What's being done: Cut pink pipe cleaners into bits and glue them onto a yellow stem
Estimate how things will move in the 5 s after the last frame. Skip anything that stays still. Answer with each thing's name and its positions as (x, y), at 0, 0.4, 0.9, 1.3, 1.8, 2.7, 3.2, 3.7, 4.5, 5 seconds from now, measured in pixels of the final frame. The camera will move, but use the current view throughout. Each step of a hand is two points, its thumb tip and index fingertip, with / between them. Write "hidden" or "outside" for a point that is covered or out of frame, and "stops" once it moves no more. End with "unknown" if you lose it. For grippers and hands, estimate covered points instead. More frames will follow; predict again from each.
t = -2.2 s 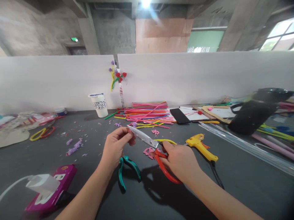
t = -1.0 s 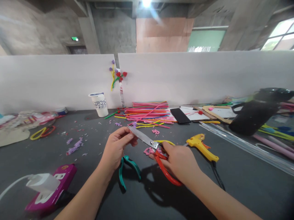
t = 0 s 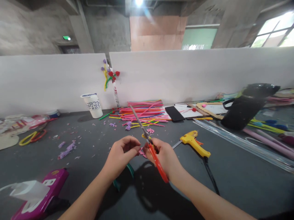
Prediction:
red and yellow handled scissors: (149, 141) (143, 143) (150, 137) (152, 136) (152, 135) (150, 145) (146, 149) (146, 149) (147, 148) (147, 150)
small pink pipe cleaner bit: (142, 147) (140, 146) (132, 138) (143, 146) (122, 129) (130, 134) (122, 132) stops
left hand: (142, 149)/(142, 148) (140, 146)/(141, 151) (134, 140)/(132, 146) (143, 147)/(143, 147) (128, 134)/(129, 143) (131, 136)/(129, 139) (126, 134)/(125, 136) (124, 133)/(124, 135) stops
right hand: (144, 151)/(147, 153) (143, 154)/(145, 154) (141, 147)/(145, 151) (144, 147)/(152, 162) (145, 147)/(150, 158) (145, 154)/(152, 153) (142, 156)/(150, 156) (142, 157)/(151, 156) (142, 155)/(151, 159) (141, 158)/(151, 159)

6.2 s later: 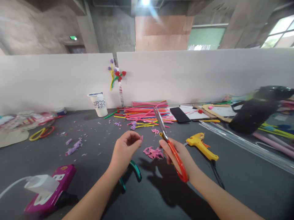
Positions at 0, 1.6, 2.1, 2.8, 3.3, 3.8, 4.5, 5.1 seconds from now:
red and yellow handled scissors: (165, 136) (174, 136) (172, 137) (160, 152) (158, 157) (158, 157) (158, 156) (153, 141)
small pink pipe cleaner bit: hidden hidden (147, 134) (141, 135) (138, 134) stops
left hand: (142, 141)/(140, 140) (155, 130)/(157, 132) (148, 135)/(147, 135) (143, 137)/(143, 139) (140, 135)/(140, 135) (140, 135)/(140, 136) (139, 135)/(140, 135) (138, 133)/(138, 135)
right hand: (160, 141)/(163, 151) (178, 145)/(177, 144) (169, 144)/(174, 147) (161, 164)/(164, 159) (158, 168)/(162, 162) (159, 168)/(163, 163) (159, 167)/(163, 164) (153, 151)/(159, 152)

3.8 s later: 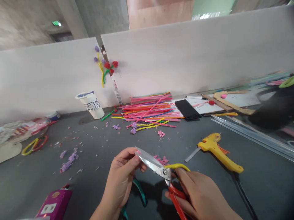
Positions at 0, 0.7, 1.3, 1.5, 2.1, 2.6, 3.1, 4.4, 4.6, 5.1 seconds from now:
red and yellow handled scissors: (166, 174) (166, 174) (159, 157) (158, 141) (152, 141) (151, 143) (159, 162) (157, 164) (156, 163) (159, 144)
small pink pipe cleaner bit: (137, 153) (136, 154) (136, 150) (141, 154) (152, 163) (150, 165) (131, 149) (128, 148) (129, 148) (153, 164)
left hand: (140, 156)/(140, 156) (140, 156)/(141, 155) (138, 151)/(138, 154) (143, 153)/(144, 158) (154, 163)/(152, 166) (153, 165)/(152, 167) (135, 151)/(135, 154) (133, 150)/(132, 151) (132, 149)/(132, 151) (155, 167)/(155, 173)
right hand: (168, 192)/(173, 182) (168, 192)/(173, 186) (159, 172)/(167, 171) (154, 154)/(160, 162) (153, 159)/(154, 161) (151, 159)/(154, 163) (158, 179)/(165, 172) (155, 180)/(163, 173) (155, 178)/(164, 175) (152, 160)/(154, 164)

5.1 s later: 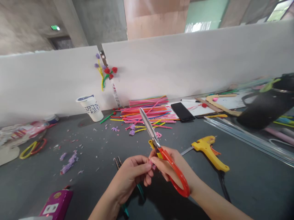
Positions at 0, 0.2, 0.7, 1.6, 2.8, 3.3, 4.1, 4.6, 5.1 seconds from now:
red and yellow handled scissors: (156, 144) (156, 146) (155, 147) (153, 162) (154, 162) (153, 152) (155, 149) (156, 158) (153, 162)
small pink pipe cleaner bit: (151, 161) (151, 162) (149, 161) (128, 148) (128, 148) (132, 147) (151, 159) (131, 146) (129, 146)
left hand: (153, 164)/(153, 170) (154, 164)/(153, 168) (150, 160)/(150, 163) (131, 149)/(132, 151) (132, 149)/(132, 152) (134, 148)/(135, 151) (154, 167)/(154, 167) (134, 148)/(134, 151) (131, 149)/(131, 149)
right hand: (150, 158)/(152, 162) (151, 159)/(154, 162) (151, 161)/(156, 162) (152, 177)/(161, 167) (152, 175)/(160, 168) (151, 166)/(159, 163) (152, 163)/(155, 164) (155, 174)/(161, 166) (151, 176)/(160, 172)

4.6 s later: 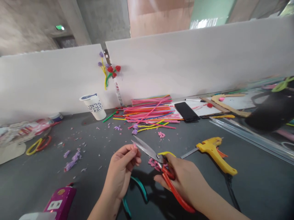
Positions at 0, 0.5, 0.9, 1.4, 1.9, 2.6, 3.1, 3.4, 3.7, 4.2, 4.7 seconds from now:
red and yellow handled scissors: (160, 158) (156, 163) (155, 164) (155, 164) (155, 164) (160, 153) (174, 141) (182, 134) stops
small pink pipe cleaner bit: (135, 146) (132, 146) (132, 146) (131, 146) (131, 146) (139, 148) (147, 154) hidden hidden hidden hidden
left hand: (137, 148)/(137, 151) (135, 149)/(135, 148) (134, 149)/(134, 148) (135, 148)/(135, 149) (134, 149)/(134, 150) (141, 150)/(140, 153) (145, 155)/(147, 161) (153, 163)/(156, 165) (163, 139)/(166, 138) (158, 141)/(162, 139) (171, 134)/(170, 129)
right hand: (158, 175)/(165, 166) (154, 177)/(163, 173) (153, 179)/(161, 173) (153, 176)/(161, 174) (152, 176)/(161, 172) (156, 163)/(165, 168) unknown

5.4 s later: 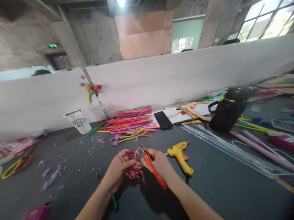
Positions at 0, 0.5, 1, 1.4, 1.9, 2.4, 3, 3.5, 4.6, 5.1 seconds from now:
red and yellow handled scissors: (143, 149) (138, 155) (139, 154) (137, 165) (137, 169) (135, 171) (134, 171) (134, 172) (133, 172) (135, 169)
small pink pipe cleaner bit: (137, 153) (136, 168) (119, 158) (112, 157) stops
left hand: (137, 160)/(135, 154) (137, 169)/(136, 169) (122, 159)/(122, 162) (113, 159)/(114, 160) (111, 160)/(112, 161) stops
right hand: (144, 159)/(145, 162) (140, 169)/(140, 169) (141, 166)/(142, 163) (137, 176)/(143, 172) (132, 184)/(143, 173) (130, 183)/(141, 174) (130, 183)/(142, 176) (130, 182)/(142, 177) (130, 182)/(140, 176) (131, 178)/(141, 177)

